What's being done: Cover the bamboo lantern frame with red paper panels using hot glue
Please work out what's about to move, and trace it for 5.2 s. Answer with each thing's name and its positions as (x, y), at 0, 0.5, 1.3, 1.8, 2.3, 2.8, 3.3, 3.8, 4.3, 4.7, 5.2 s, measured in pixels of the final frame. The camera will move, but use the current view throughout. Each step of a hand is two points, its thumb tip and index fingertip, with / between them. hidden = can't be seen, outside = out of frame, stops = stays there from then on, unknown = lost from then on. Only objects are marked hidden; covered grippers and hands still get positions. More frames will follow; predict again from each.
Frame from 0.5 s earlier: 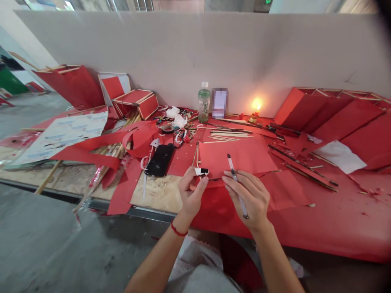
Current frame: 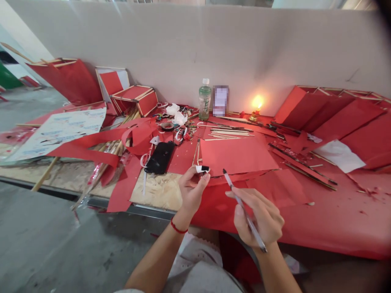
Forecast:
white glue stick with blackened tip: (244, 210) (239, 213) (241, 209) (246, 186) (250, 179) (248, 208) (238, 212) (239, 201) (236, 194) (251, 215) (310, 175)
bamboo lantern frame with red paper panels: (236, 160) (236, 160) (236, 160) (237, 160) (237, 160) (237, 161) (237, 160) (236, 161) (237, 161) (237, 162) (238, 150)
left hand: (208, 173)/(207, 172) (208, 174)/(208, 172) (208, 173)/(208, 172) (208, 174)/(207, 172) (208, 175)/(207, 172) (208, 174)/(207, 171) (208, 174)/(207, 171) (213, 174)/(208, 171) (215, 173)/(208, 173) (215, 174)/(209, 174) (214, 157)/(208, 159)
right hand: (240, 204)/(234, 190) (228, 196)/(223, 194) (231, 193)/(225, 194) (230, 173)/(231, 185) (231, 168)/(237, 189) (233, 188)/(229, 188) (227, 191)/(223, 193) (227, 185)/(227, 193) (226, 182)/(230, 195) (240, 194)/(236, 201) (289, 162)/(289, 161)

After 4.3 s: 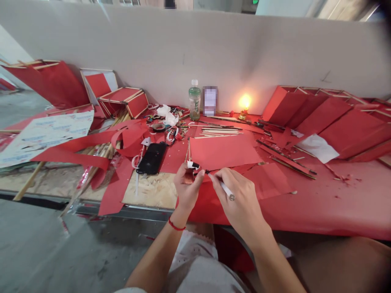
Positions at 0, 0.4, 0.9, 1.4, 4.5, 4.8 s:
white glue stick with blackened tip: (222, 186) (235, 204) (285, 165) (284, 103) (252, 106) (254, 91)
bamboo lantern frame with red paper panels: (224, 157) (224, 158) (225, 147) (217, 135) (216, 137) (217, 138)
left hand: (204, 169)/(198, 170) (204, 170)/(199, 171) (202, 155)/(197, 157) (196, 118)/(190, 120) (194, 121)/(188, 124) (195, 122)/(189, 124)
right hand: (213, 176)/(217, 188) (226, 186)/(222, 193) (267, 155)/(267, 154) (289, 96)/(279, 102) (255, 97)/(253, 100) (254, 90)/(254, 91)

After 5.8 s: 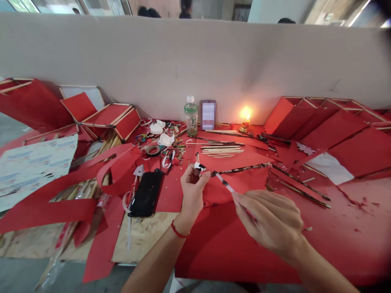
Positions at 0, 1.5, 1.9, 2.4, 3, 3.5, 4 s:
white glue stick with blackened tip: (237, 197) (230, 158) (231, 157) (261, 154) (241, 162) (246, 169) (243, 174)
left hand: (210, 171)/(202, 174) (209, 172)/(201, 176) (211, 172)/(203, 177) (213, 172)/(204, 177) (211, 171)/(204, 173) (209, 175)/(204, 174) (206, 183)/(203, 181)
right hand: (240, 197)/(234, 198) (220, 160)/(232, 165) (220, 152)/(237, 162) (253, 146)/(265, 159) (239, 178)/(226, 172) (244, 180)/(232, 181) (240, 185)/(234, 187)

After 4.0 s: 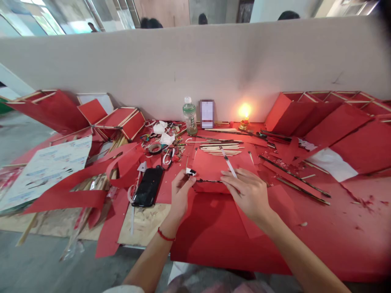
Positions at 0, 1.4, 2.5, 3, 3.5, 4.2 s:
white glue stick with blackened tip: (231, 168) (275, 143) (288, 143) (273, 146) (284, 148) (249, 176)
left hand: (197, 176)/(195, 175) (200, 156)/(194, 156) (199, 156)/(193, 159) (197, 156)/(192, 160) (196, 155)/(193, 159) (193, 182)/(194, 179)
right hand: (227, 179)/(222, 181) (254, 154)/(261, 156) (259, 155)/(265, 161) (252, 155)/(259, 156) (264, 150)/(267, 154) (245, 190)/(239, 189)

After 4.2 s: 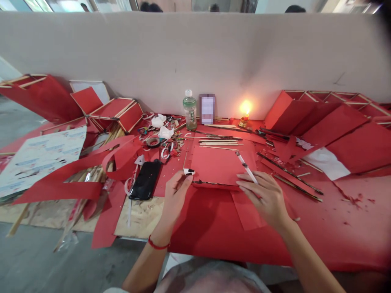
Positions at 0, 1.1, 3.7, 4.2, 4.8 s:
white glue stick with blackened tip: (249, 172) (267, 148) hidden (250, 117) (250, 117)
right hand: (244, 185)/(238, 184) (258, 166)/(251, 160) unknown

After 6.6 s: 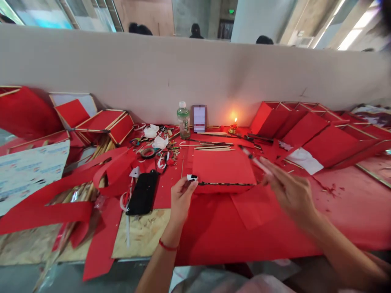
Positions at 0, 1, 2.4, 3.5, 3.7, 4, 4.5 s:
white glue stick with blackened tip: (258, 164) (216, 198) (232, 202) (244, 199) (247, 196) (242, 200) (236, 203)
right hand: (268, 176)/(260, 159) (229, 208)/(218, 194) (241, 210)/(234, 199) (251, 196)/(247, 211) (253, 199)/(247, 204) (247, 204)/(241, 200) (242, 207)/(235, 201)

